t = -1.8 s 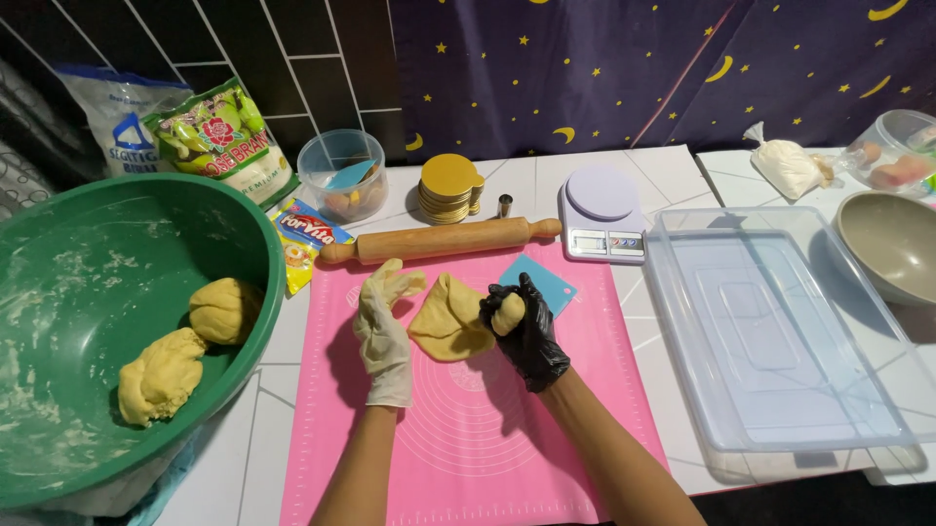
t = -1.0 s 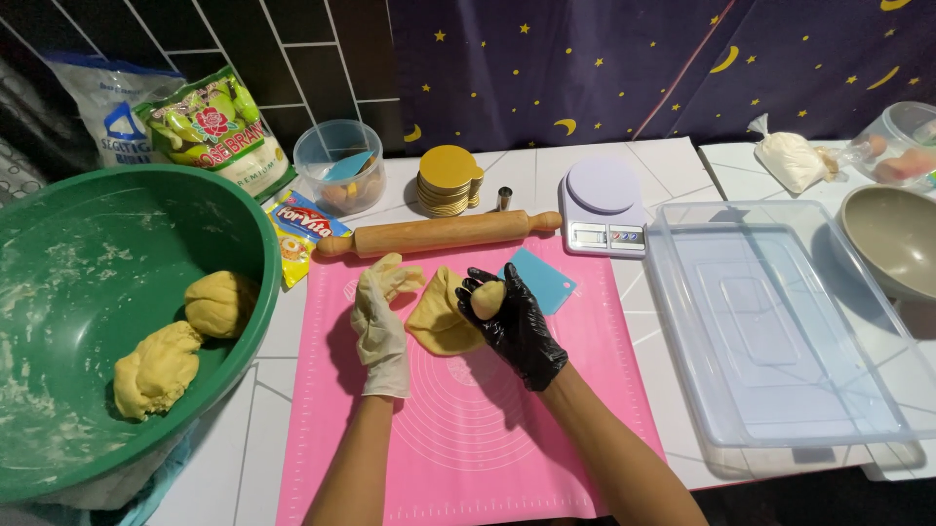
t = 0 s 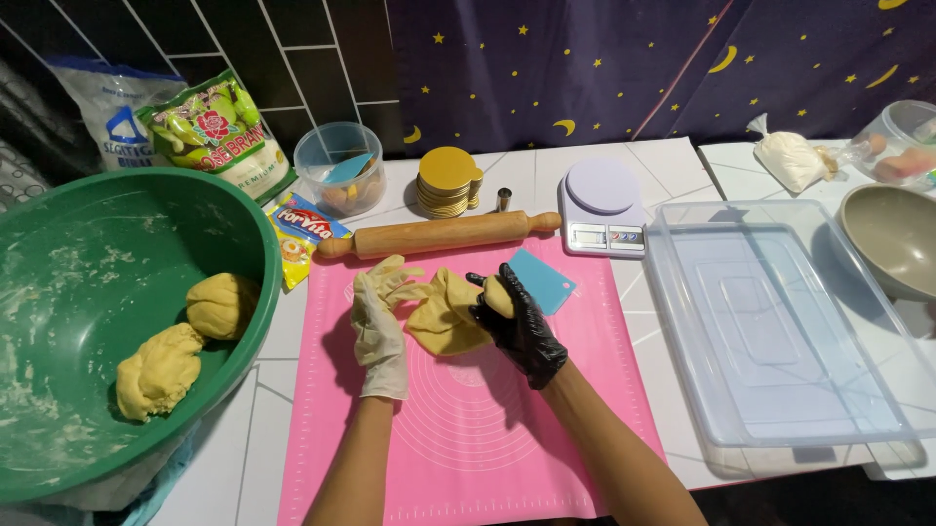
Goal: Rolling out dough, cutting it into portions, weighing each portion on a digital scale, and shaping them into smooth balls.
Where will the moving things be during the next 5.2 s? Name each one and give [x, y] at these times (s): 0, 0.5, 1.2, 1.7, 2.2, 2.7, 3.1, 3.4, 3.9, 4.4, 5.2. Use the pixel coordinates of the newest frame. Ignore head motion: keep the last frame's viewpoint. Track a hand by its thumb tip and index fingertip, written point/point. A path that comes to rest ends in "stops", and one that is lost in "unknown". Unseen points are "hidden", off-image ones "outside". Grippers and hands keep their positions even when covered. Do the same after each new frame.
small yellow dough ball: [497, 297] [508, 327] [502, 319] [484, 289] [508, 316] [493, 296] [507, 324] [479, 305] [501, 309] [480, 296] [486, 296]
left hand: [352, 273]/[393, 261] [357, 273]/[393, 262] [360, 274]/[396, 262] [358, 274]/[395, 265] [360, 275]/[404, 262] [355, 277]/[403, 263] [363, 273]/[410, 262] stops
right hand: [493, 266]/[481, 278] [511, 280]/[497, 308] [508, 273]/[495, 292] [502, 269]/[491, 280] [512, 272]/[505, 290] [505, 264]/[479, 270] [523, 273]/[507, 301] [508, 269]/[494, 295] [513, 271]/[505, 273] [467, 293]/[471, 280] [477, 295]/[492, 273]

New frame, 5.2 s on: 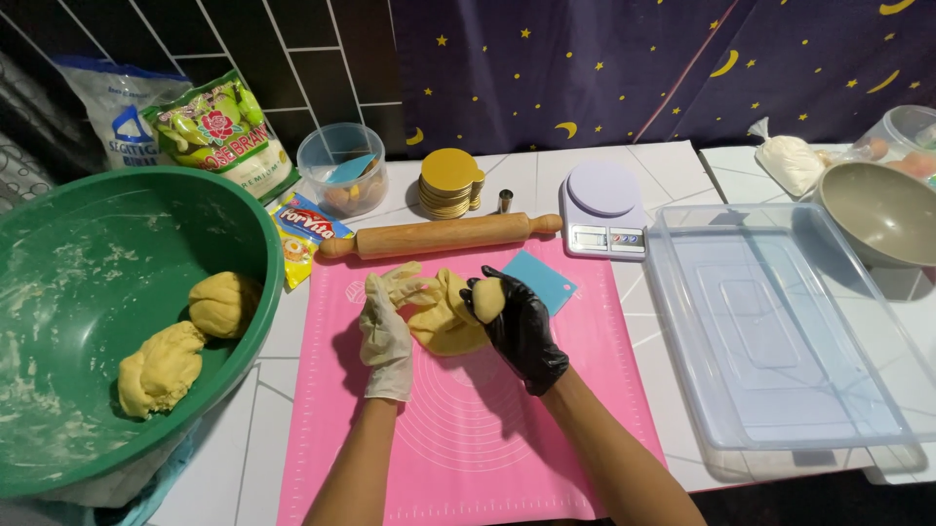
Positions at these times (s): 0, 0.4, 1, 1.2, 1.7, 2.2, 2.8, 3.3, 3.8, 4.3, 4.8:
small yellow dough ball: [487, 298] [495, 305] [488, 289] [503, 301] [512, 323] [495, 312] [498, 300] [504, 305] [492, 297] [511, 323] [502, 317]
left hand: [369, 275]/[411, 270] [369, 277]/[409, 272] [364, 276]/[414, 279] [369, 273]/[414, 275] [359, 291]/[397, 290] [374, 267]/[412, 278] [375, 268]/[412, 273] [388, 259]/[402, 273] [369, 292]/[387, 295] [375, 284]/[393, 290] [378, 280]/[397, 287]
right hand: [478, 297]/[492, 275] [507, 278]/[497, 275] [501, 270]/[485, 267] [514, 271]/[502, 275] [510, 276]/[510, 308] [508, 270]/[495, 286] [508, 269]/[489, 268] [523, 267]/[500, 276] [497, 268]/[479, 272] [514, 276]/[505, 295] [514, 271]/[501, 288]

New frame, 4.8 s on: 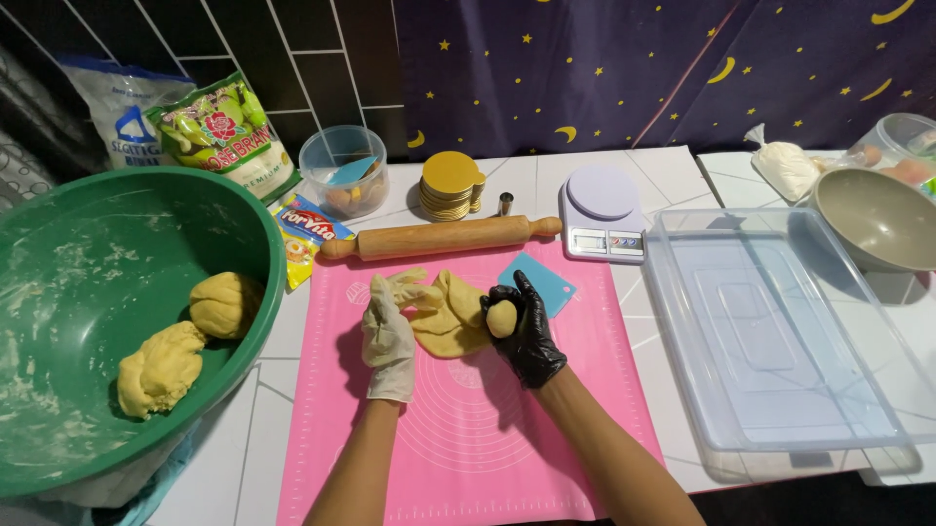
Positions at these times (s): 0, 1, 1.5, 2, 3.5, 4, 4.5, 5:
small yellow dough ball: [502, 319] [514, 313] [499, 306] [495, 316] [501, 314] [493, 293] [503, 329] [507, 320]
left hand: [378, 281]/[398, 288] [378, 274]/[413, 278] [383, 269]/[417, 277] [383, 274]/[407, 286] [374, 282]/[408, 292] [374, 286]/[410, 295] [379, 282]/[400, 297] [379, 282]/[400, 298]
right hand: [514, 273]/[501, 290] [530, 275]/[509, 288] [506, 269]/[482, 270] [505, 285]/[494, 286] [508, 276]/[494, 290] [504, 270]/[474, 281] [513, 287]/[519, 302] [513, 275]/[498, 296]

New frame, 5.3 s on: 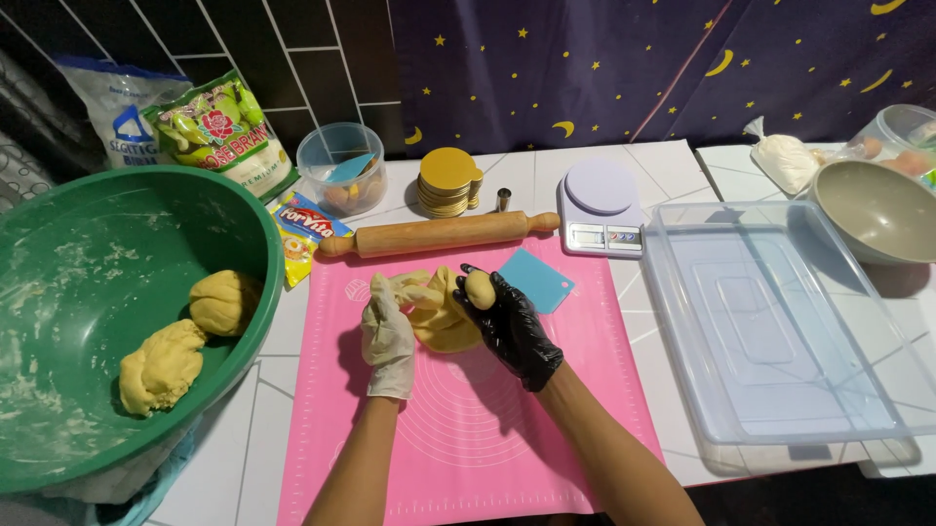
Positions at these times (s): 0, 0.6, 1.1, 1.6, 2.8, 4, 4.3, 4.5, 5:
small yellow dough ball: [480, 289] [487, 299] [514, 316] [500, 302] [486, 299] [512, 319] [486, 300] [497, 299] [499, 314]
right hand: [493, 269]/[476, 268] [487, 276]/[487, 276] [522, 268]/[504, 288] [512, 270]/[497, 276] [493, 273]/[480, 274] [515, 272]/[506, 293] [491, 273]/[477, 275] [505, 266]/[482, 269] [492, 294]/[486, 281]

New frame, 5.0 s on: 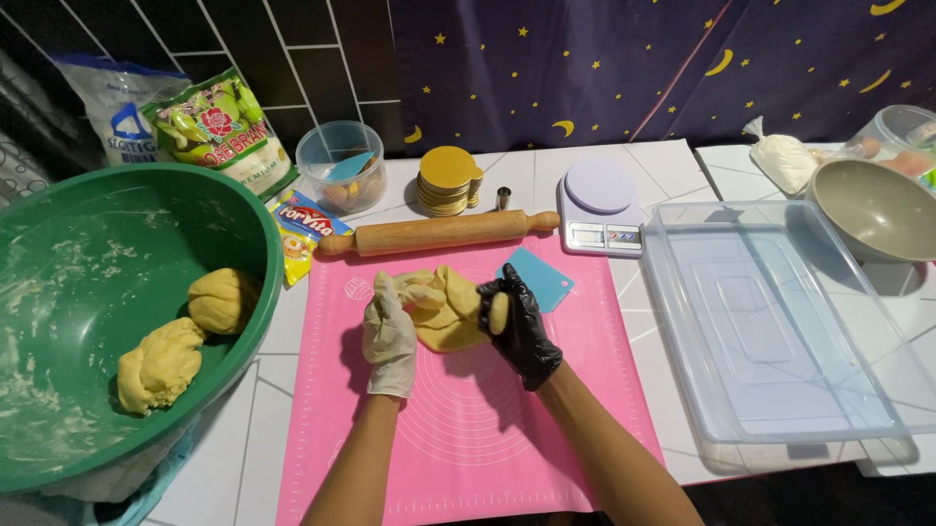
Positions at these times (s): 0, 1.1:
small yellow dough ball: [499, 313] [488, 287]
right hand: [491, 293]/[486, 280] [497, 270]/[483, 273]

